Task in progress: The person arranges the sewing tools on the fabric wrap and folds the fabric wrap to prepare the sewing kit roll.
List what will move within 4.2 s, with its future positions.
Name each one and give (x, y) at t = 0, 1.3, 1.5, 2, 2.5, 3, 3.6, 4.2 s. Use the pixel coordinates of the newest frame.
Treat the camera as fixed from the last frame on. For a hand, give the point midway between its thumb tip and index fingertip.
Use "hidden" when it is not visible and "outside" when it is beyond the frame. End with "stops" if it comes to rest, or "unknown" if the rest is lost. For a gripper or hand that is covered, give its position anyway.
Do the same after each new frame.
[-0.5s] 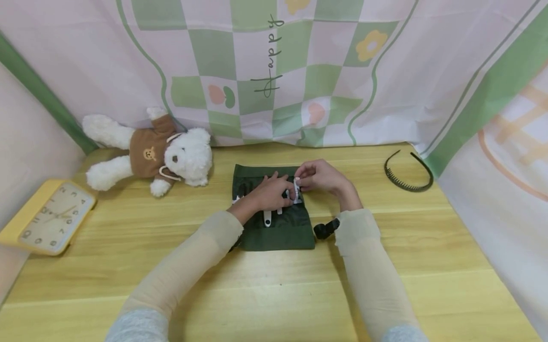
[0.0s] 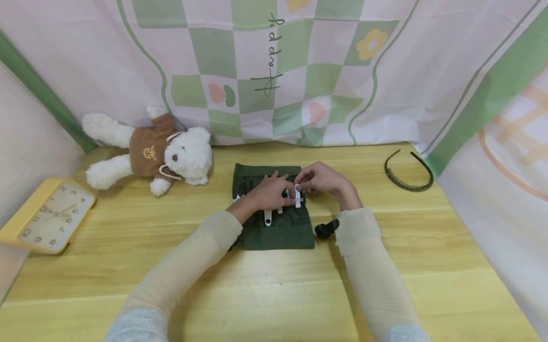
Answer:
left hand: (306, 201) (303, 195) (300, 188) (280, 169) (270, 165) (261, 162) (255, 162) (252, 162)
right hand: (307, 186) (309, 183) (311, 181) (320, 186) (323, 190) (324, 198) (326, 222) (324, 235)

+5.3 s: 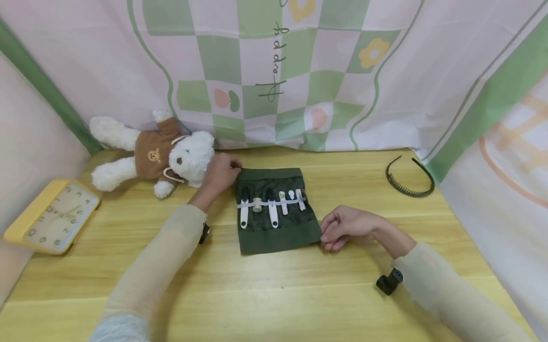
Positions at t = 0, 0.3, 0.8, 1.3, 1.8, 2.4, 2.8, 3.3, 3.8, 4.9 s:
small pink and white sewing tool: (301, 199) (301, 194) (301, 187) (296, 181) (286, 176) (276, 174) (272, 174) stops
left hand: (252, 167) (251, 171) (250, 177) (245, 188) (243, 200) (243, 220) (243, 230) (242, 233) (241, 230) (254, 224)
right hand: (333, 239) (340, 227) (347, 212) (346, 197) (338, 180) (327, 173) (323, 170) (320, 168) (320, 168) (318, 207)

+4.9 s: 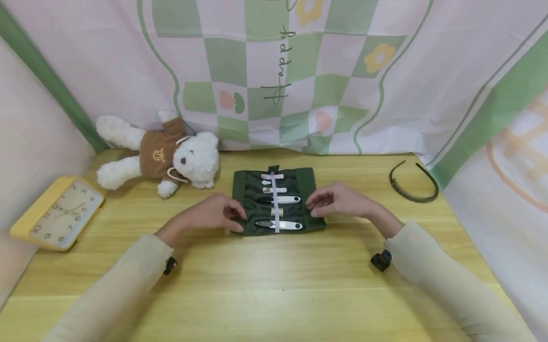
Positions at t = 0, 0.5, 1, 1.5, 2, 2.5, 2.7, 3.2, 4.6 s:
left hand: (256, 225) (254, 233) (254, 228) (252, 221) (247, 215) (249, 207) (249, 206) (250, 205) (256, 208)
right hand: (320, 210) (320, 224) (321, 229) (323, 226) (321, 217) (320, 209) (319, 206) (318, 204) (315, 212)

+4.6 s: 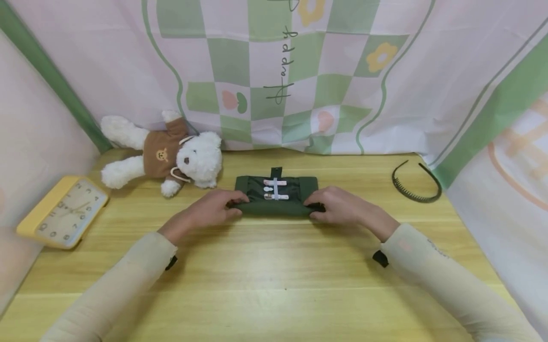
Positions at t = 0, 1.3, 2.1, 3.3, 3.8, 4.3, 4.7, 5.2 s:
dark green fabric wrap: (277, 198) (279, 204) (278, 207) stops
small pink and white sewing tool: (275, 182) (278, 191) (275, 197) hidden hidden hidden hidden hidden
left hand: (258, 207) (264, 217) (264, 207) (267, 211) (274, 211) stops
right hand: (318, 211) (316, 214) (315, 214) (313, 208) (310, 210) (303, 199) (300, 182) (296, 181)

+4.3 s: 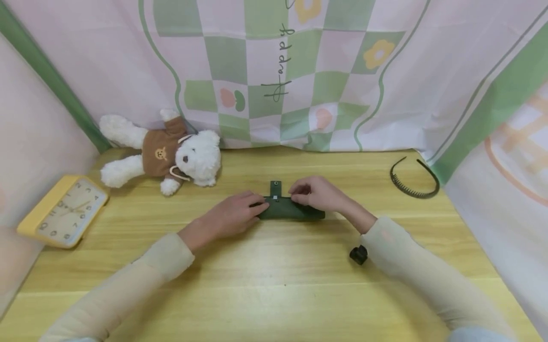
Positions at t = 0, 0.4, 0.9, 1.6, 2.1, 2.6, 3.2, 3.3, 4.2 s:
right hand: (302, 196) (299, 179) (295, 179) (290, 183) (290, 188) (289, 196) (286, 203) (285, 207) (287, 210)

